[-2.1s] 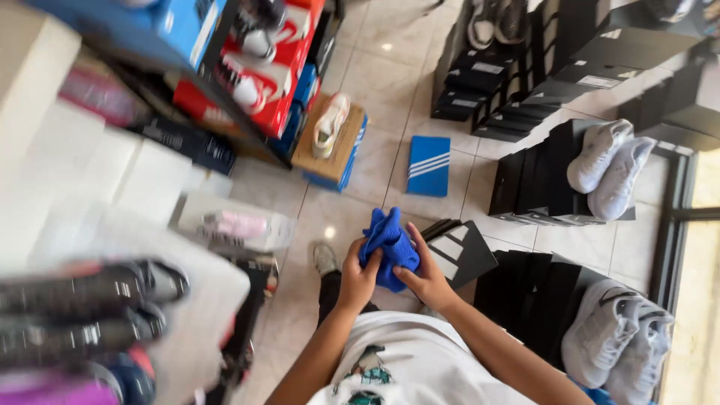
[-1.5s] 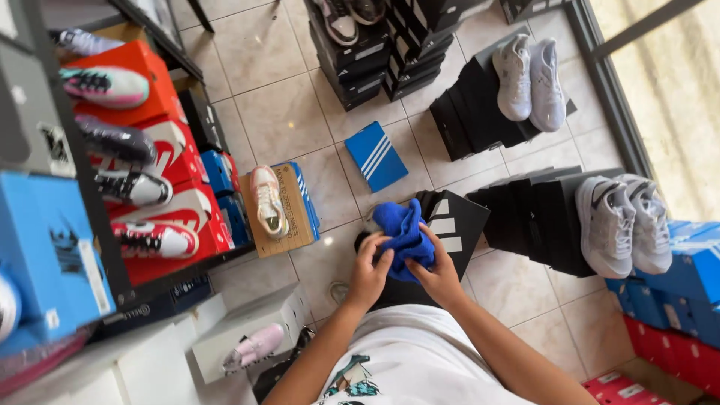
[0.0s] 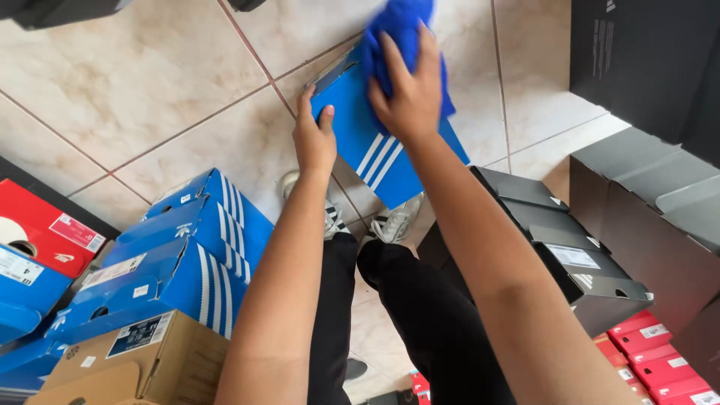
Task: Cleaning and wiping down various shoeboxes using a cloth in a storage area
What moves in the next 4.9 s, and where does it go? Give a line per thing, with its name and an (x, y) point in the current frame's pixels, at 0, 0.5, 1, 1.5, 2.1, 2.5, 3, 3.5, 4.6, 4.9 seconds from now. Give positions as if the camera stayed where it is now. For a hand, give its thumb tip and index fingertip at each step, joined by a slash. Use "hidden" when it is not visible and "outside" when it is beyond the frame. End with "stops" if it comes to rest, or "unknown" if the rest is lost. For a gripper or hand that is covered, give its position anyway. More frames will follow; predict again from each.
blue cloth: (405, 56) (390, 42) (472, 130) (344, 241) (321, 158) (329, 163) (311, 135) (308, 148) (465, 114) (438, 177)
blue Adidas shoebox: (385, 129) (375, 134) (383, 120) (386, 138) (368, 127) (370, 120) (370, 126) (371, 130) (419, 141) (435, 128)
left hand: (328, 109)/(314, 87) (321, 115)/(272, 91) (323, 109)/(310, 89) (323, 120)/(282, 101) (313, 150)/(312, 143) (339, 161)/(337, 153) (315, 132)/(327, 119) (304, 135)/(312, 139) (502, 153)/(503, 134) (444, 216)/(448, 213)
right hand: (372, 75)/(385, 35) (353, 53)/(345, 39) (482, 142)/(479, 136) (353, 238)/(344, 236) (388, 153)/(433, 92) (389, 148)/(434, 92) (391, 148)/(435, 98) (393, 151)/(440, 96) (510, 199)/(508, 152) (533, 195)/(532, 148)

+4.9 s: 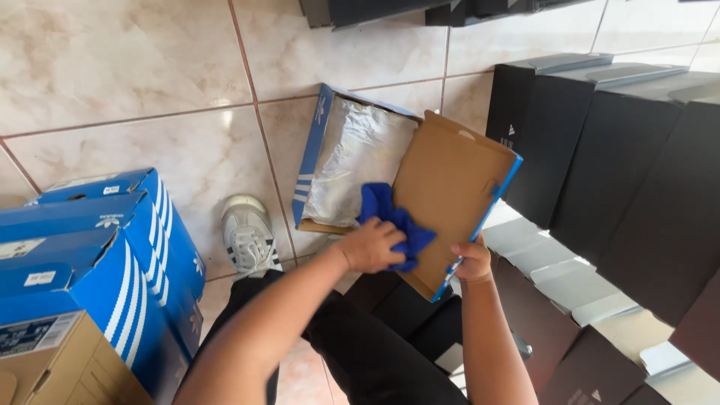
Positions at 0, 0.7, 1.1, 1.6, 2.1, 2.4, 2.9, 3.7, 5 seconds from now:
blue cloth: (394, 223) (299, 218) outside hidden hidden hidden outside outside (717, 402)
blue Adidas shoebox: (388, 186) (368, 167) (439, 337) outside outside outside outside outside (686, 394)
left hand: (394, 258)/(397, 255) (334, 178)/(313, 163) outside/(363, 380) unknown
right hand: (458, 255)/(460, 217) (386, 176)/(395, 170) (497, 328)/(483, 297) unknown

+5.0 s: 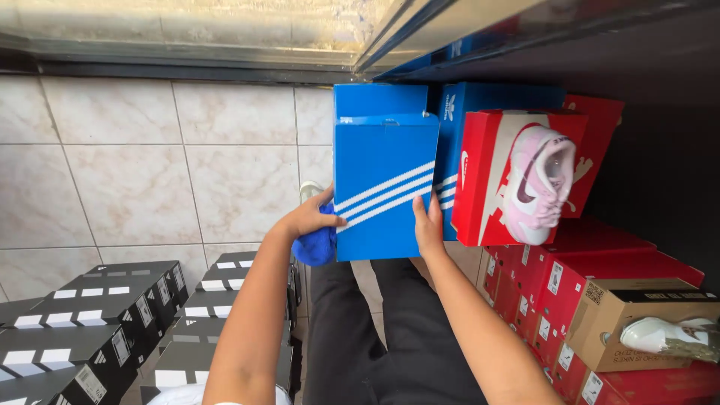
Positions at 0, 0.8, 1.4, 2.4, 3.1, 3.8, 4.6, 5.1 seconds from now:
blue cloth: (315, 240) (311, 225) outside outside outside outside outside outside
blue Adidas shoebox: (385, 188) (386, 162) (377, 151) stops
left hand: (343, 225)/(334, 186) (323, 194)/(284, 161) outside/(327, 400) outside outside outside outside outside
right hand: (413, 193)/(427, 182) (410, 191)/(440, 163) outside/(362, 384) outside outside outside outside outside/(217, 381)

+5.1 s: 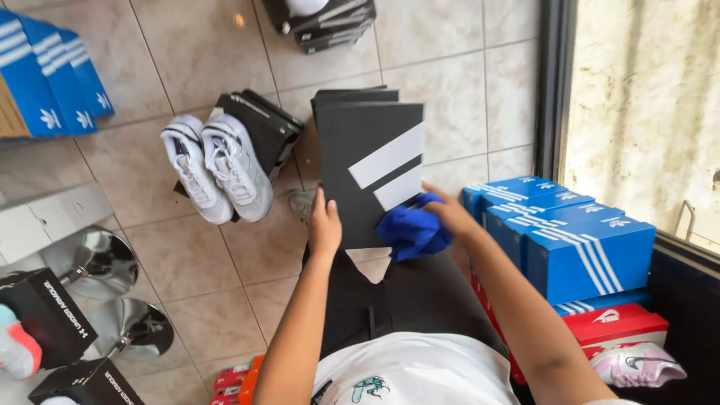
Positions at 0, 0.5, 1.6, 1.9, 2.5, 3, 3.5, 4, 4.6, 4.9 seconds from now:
blue cloth: (414, 230) (405, 231) (368, 169) (364, 172) (375, 123) (418, 210) (373, 184) (324, 205) (341, 244) (393, 242)
left hand: (333, 202)/(321, 186) (329, 205)/(317, 188) (347, 185)/(319, 173) (347, 187)/(325, 173) (344, 184)/(321, 172) (344, 184)/(325, 179) (339, 186)/(325, 174) (339, 214)/(315, 195) (320, 231)/(311, 227) (391, 232)/(396, 225)
right hand: (421, 215)/(418, 189) (413, 210)/(419, 184) (382, 179)/(407, 137) (369, 194)/(369, 179) (362, 94)/(375, 95) (427, 205)/(432, 191) (356, 195)/(362, 171) (384, 184)/(385, 156) (383, 186)/(381, 160) (384, 189)/(383, 164)

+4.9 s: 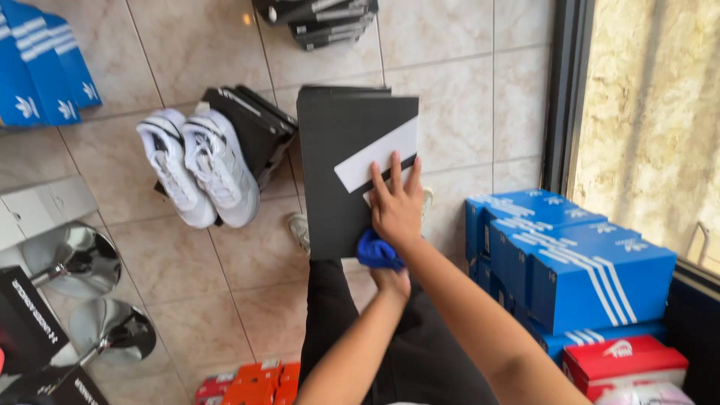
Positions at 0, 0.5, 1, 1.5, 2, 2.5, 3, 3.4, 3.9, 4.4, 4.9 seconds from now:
blue cloth: (380, 251) (421, 266) (417, 189) (462, 249) (512, 192) (494, 185) (467, 185) (491, 179) (487, 185) (515, 194) (418, 182)
black shoebox with white stripes: (362, 174) (357, 171) (350, 174) (435, 161) (562, 147) (522, 161) (516, 164) (524, 163) (522, 173) (525, 167) (525, 167)
left hand: (378, 240)/(384, 232) (424, 275)/(422, 242) (337, 191)/(298, 174) (415, 181)/(383, 151) (553, 139)/(547, 109) (510, 147)/(515, 128) (491, 147)/(485, 130) (500, 149)/(493, 132) (489, 159)/(490, 143) (518, 169)/(517, 166) (349, 181)/(321, 166)
right hand: (370, 192)/(370, 163) (421, 275)/(417, 234) (415, 182)/(405, 175) (457, 236)/(467, 201) (524, 182)/(524, 180) (512, 181)/(504, 184) (485, 192)/(479, 195) (502, 193)/(500, 183) (497, 199)/(496, 189) (521, 198)/(528, 190) (412, 196)/(430, 169)

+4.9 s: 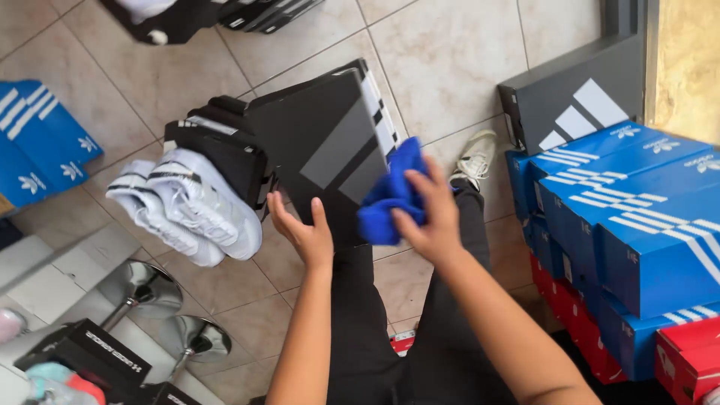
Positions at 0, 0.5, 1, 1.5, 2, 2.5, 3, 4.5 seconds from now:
blue cloth: (394, 194) (312, 89) (301, 83) (310, 154) (417, 182) (360, 254) (341, 180) (314, 307)
black shoebox with grey stripes: (321, 158) (334, 166) (348, 161) (365, 153) (347, 158) (345, 157) (335, 161) (315, 170)
left hand: (318, 198)/(278, 191) (302, 191)/(290, 187) (308, 188)/(291, 183) (324, 191)/(311, 189) (312, 187)/(298, 183) (311, 185)/(296, 182) (296, 231)/(271, 216) (320, 229)/(316, 212)
right hand: (391, 213)/(407, 173) (291, 115)/(276, 73) (277, 80)/(299, 71) (307, 179)/(288, 159) (425, 176)/(418, 171) (356, 224)/(349, 221) (342, 207)/(347, 162) (299, 305)/(304, 243)

